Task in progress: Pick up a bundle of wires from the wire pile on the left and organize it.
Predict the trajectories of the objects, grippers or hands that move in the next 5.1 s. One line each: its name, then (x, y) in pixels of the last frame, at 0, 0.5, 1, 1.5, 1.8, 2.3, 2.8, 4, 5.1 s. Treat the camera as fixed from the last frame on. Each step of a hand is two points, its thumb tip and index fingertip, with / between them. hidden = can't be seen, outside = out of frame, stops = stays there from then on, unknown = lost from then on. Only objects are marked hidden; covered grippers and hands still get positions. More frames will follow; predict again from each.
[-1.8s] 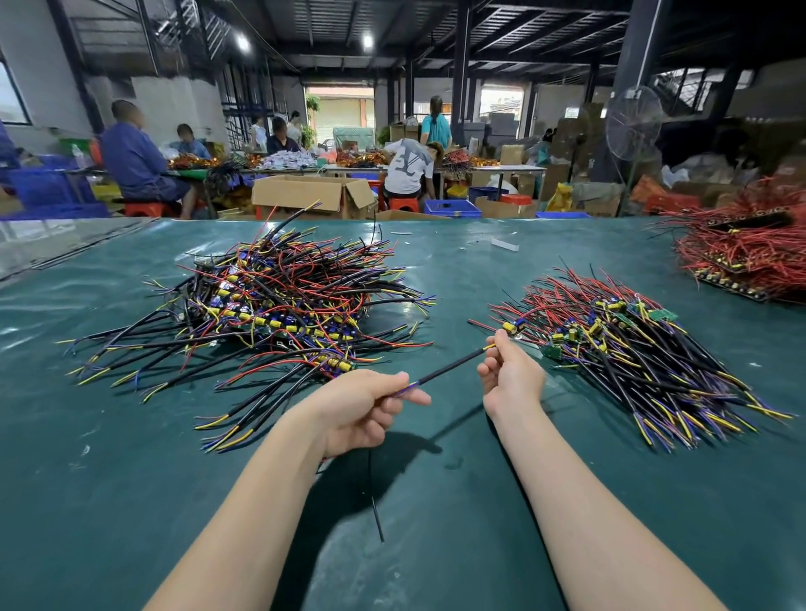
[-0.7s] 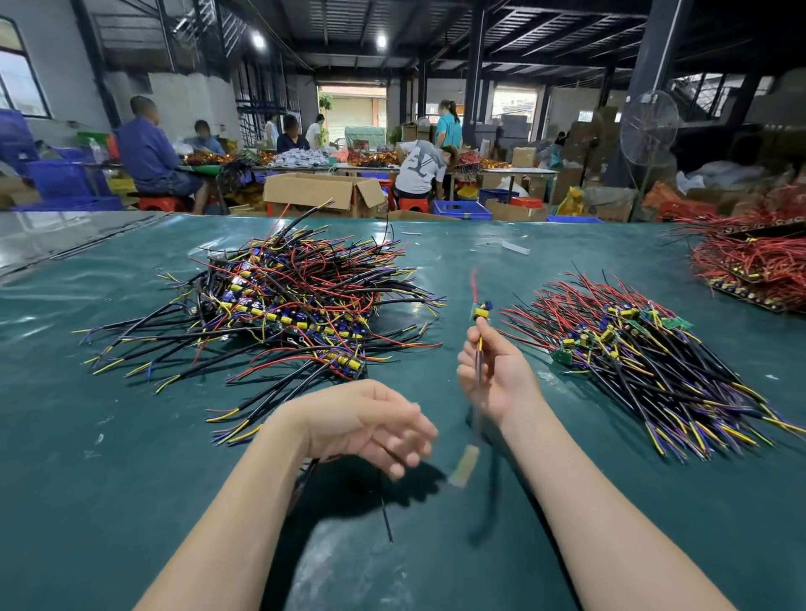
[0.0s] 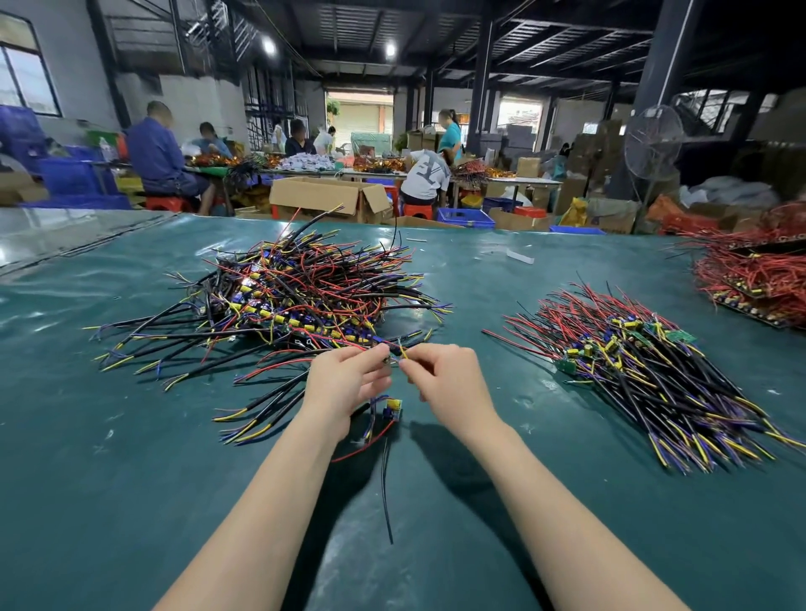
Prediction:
small circuit board with red, black and yellow wires: (390, 360) (366, 362) (364, 362) (364, 368) (358, 382) (355, 373) (374, 362) (399, 354) (380, 374)
left hand: (387, 346)/(386, 355) (359, 341)/(363, 355) (305, 320)/(302, 323) (267, 324)/(258, 332) (247, 345)/(247, 353) (236, 343)/(235, 352) (235, 305)/(282, 316) (385, 341)/(385, 349) (294, 340)/(299, 340)
right hand: (400, 358)/(410, 379) (395, 365)/(387, 368) (391, 371)/(389, 380) (393, 378)/(393, 395) (385, 385)/(378, 389) (389, 378)/(389, 378) (403, 371)/(406, 376) (389, 355)/(391, 339) (372, 374)/(405, 394)

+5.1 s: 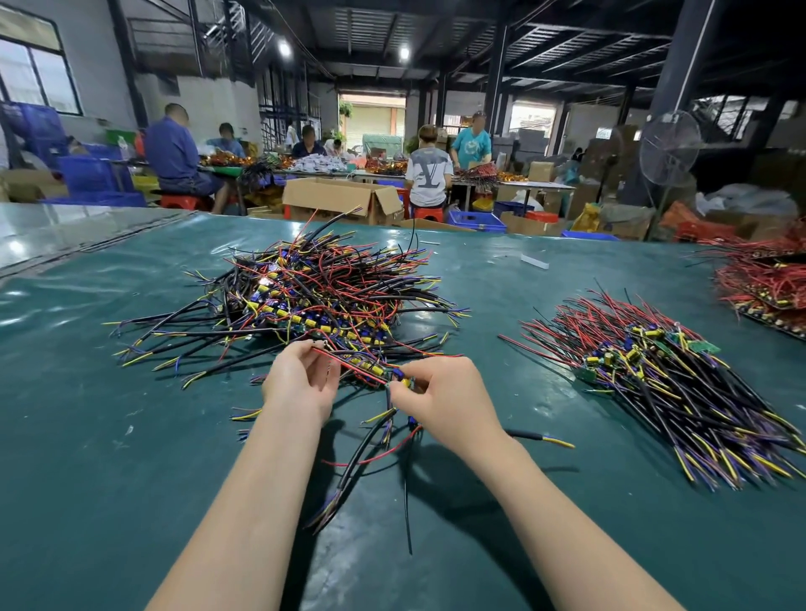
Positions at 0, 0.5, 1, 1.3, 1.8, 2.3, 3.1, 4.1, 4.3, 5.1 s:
small circuit board with red, black and yellow wires: (401, 379) (398, 380) (398, 387) (377, 380) (387, 369) (392, 365) (373, 358) (293, 357) (300, 362) (343, 355)
left hand: (314, 342)/(320, 342) (286, 330)/(287, 332) (279, 333)/(280, 336) (268, 338)/(263, 349) (250, 317)/(284, 331) (393, 350)/(393, 359) (389, 358)/(367, 341) (306, 345)/(296, 343) (314, 350)/(305, 349) (352, 346)/(333, 338)
right hand: (393, 379)/(427, 400) (395, 382)/(424, 399) (397, 390)/(419, 413) (371, 382)/(392, 402) (400, 388)/(400, 377) (404, 375)/(405, 377) (408, 380)/(417, 401) (422, 403)/(435, 420) (430, 402)/(441, 416) (487, 350)/(490, 363)

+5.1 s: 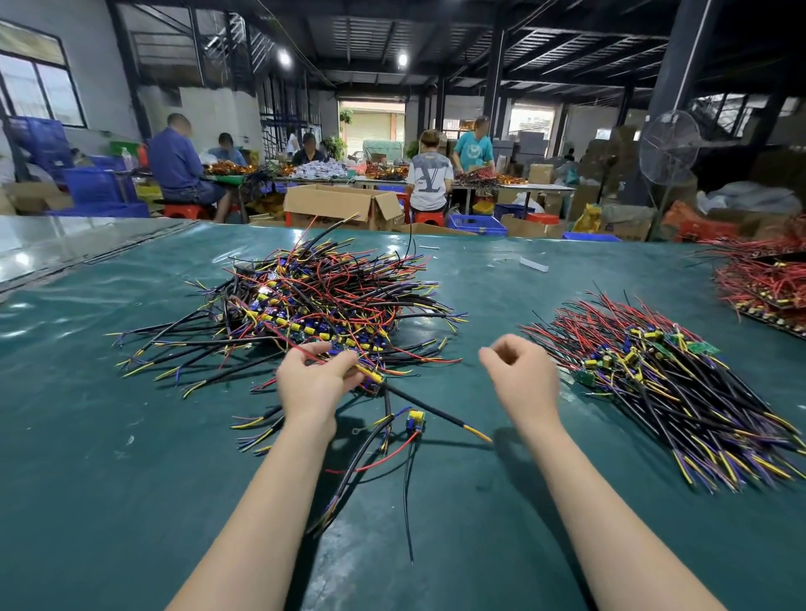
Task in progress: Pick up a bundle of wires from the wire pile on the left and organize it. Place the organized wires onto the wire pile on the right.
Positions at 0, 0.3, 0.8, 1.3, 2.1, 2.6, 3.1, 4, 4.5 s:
small circuit board with red, black and yellow wires: (343, 363) (400, 368) (420, 374) (530, 351) hidden hidden hidden hidden hidden
small circuit board with red, black and yellow wires: (414, 421) (414, 421) (414, 421) (414, 421) (426, 418) (433, 380) (434, 381) (431, 370) (432, 370)
left hand: (351, 353)/(332, 345) (404, 363)/(392, 359) (400, 357)/(417, 362) (373, 353)/(403, 355) (412, 418)/(417, 401) (412, 353)/(425, 376) (438, 376)/(436, 377) (415, 366)/(419, 373) (422, 376)/(420, 373)
right hand: (484, 355)/(487, 368) (403, 371)/(392, 354) (405, 375)/(402, 354) (519, 341)/(532, 334) (482, 351)/(478, 355) (432, 376)/(430, 372) (426, 381)/(422, 368) (413, 389)/(421, 382) (425, 375)/(433, 365)

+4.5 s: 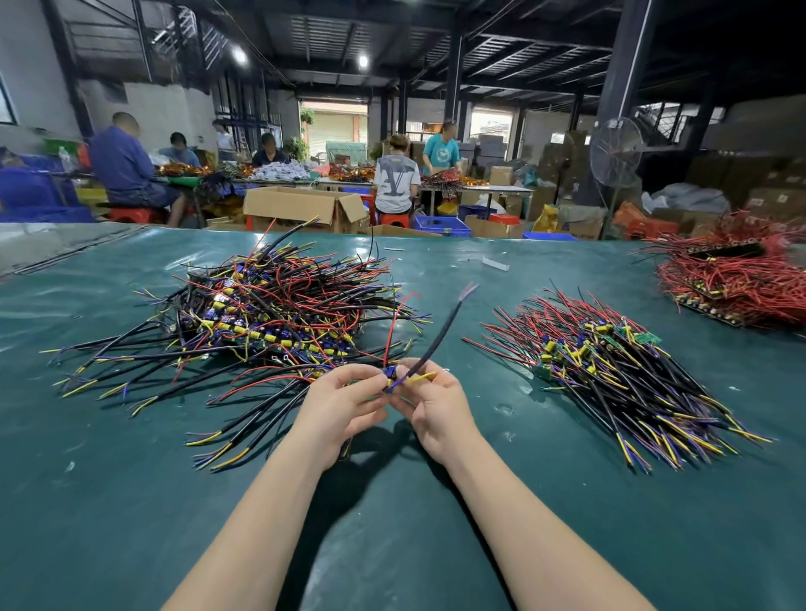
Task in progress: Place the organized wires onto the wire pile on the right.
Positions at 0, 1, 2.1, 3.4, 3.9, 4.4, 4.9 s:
small circuit board with red, black and yellow wires: (392, 374) (392, 392) (391, 403) (391, 417) (397, 412) (393, 423) (399, 426)
left hand: (387, 379)/(385, 376) (378, 425)/(391, 389) (398, 385)/(400, 391) (384, 406)/(395, 396) (396, 387)/(409, 397) (400, 401)/(414, 408) (399, 413)/(425, 407)
right hand: (390, 378)/(397, 367) (395, 375)/(397, 378) (392, 381)/(390, 381) (397, 380)/(402, 373) (402, 375)/(406, 371) (423, 365)/(428, 362) (447, 358)/(454, 354)

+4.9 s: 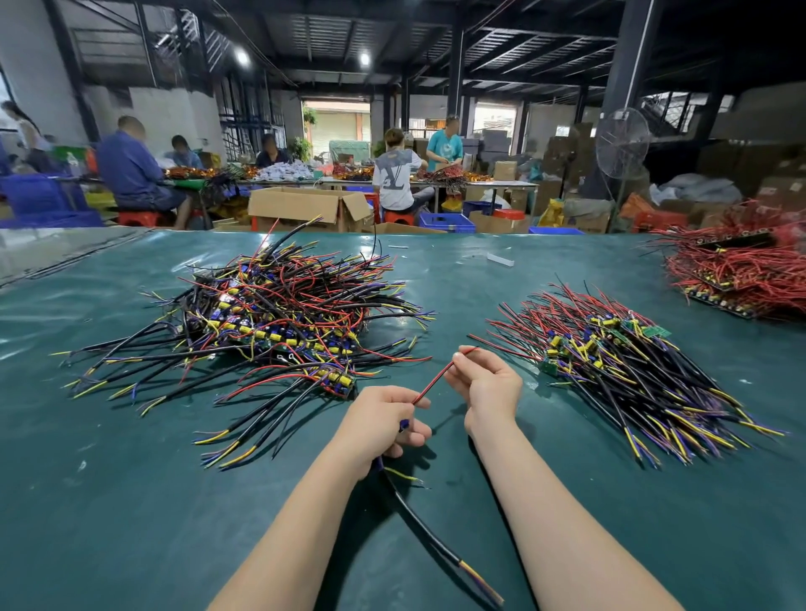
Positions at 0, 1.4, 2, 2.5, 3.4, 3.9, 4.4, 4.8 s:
small circuit board with red, black and yellow wires: (403, 423) (382, 408) (374, 403) (375, 398) (392, 383) (402, 393) (378, 393) (372, 417)
left hand: (403, 411)/(429, 404) (398, 403)/(410, 400) (384, 388)/(387, 391) (381, 394)/(389, 384) (399, 389)/(392, 375) (408, 398)/(404, 383) (379, 394)/(376, 385) (386, 401)/(375, 405)
right hand: (450, 355)/(457, 351) (480, 347)/(487, 346) (387, 369)/(390, 372) (374, 381)/(377, 381) (399, 367)/(401, 366) (449, 348)/(456, 348) (449, 351)/(455, 354) (446, 348)/(456, 347)

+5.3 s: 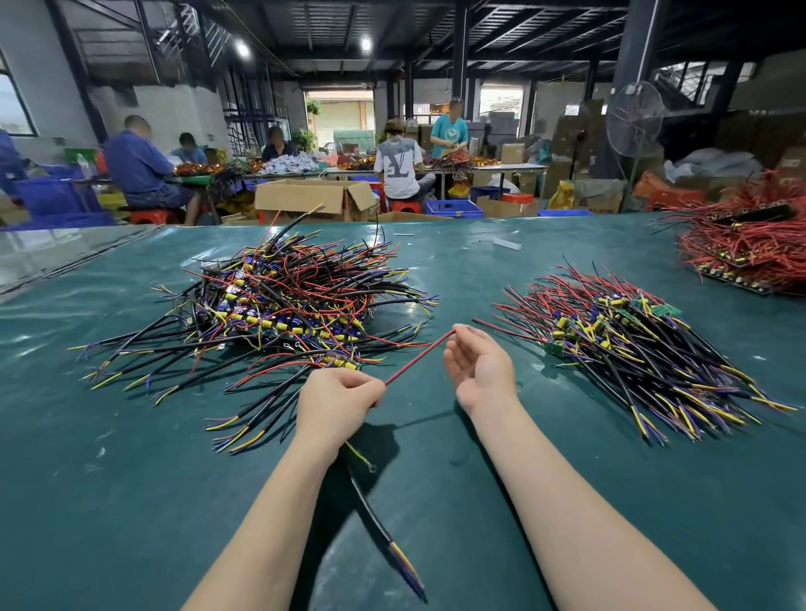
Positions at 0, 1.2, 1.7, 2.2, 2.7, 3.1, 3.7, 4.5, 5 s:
small circuit board with red, black and yellow wires: (371, 397) (365, 368) (381, 372) (379, 381) (389, 387) (385, 381) (388, 385) (384, 374) (388, 379)
left hand: (379, 389)/(383, 405) (365, 369)/(368, 359) (380, 375)/(383, 363) (383, 382)/(383, 374) (391, 393)/(389, 381) (385, 388)/(393, 377) (387, 391)/(390, 380) (384, 376)/(386, 363) (389, 386)/(388, 375)
right hand: (449, 330)/(456, 330) (469, 321)/(468, 327) (375, 361)/(379, 362) (443, 334)/(452, 336) (471, 328)/(476, 328) (470, 328)/(474, 327) (478, 326)/(481, 334) (411, 345)/(401, 344) (411, 338)/(417, 337)

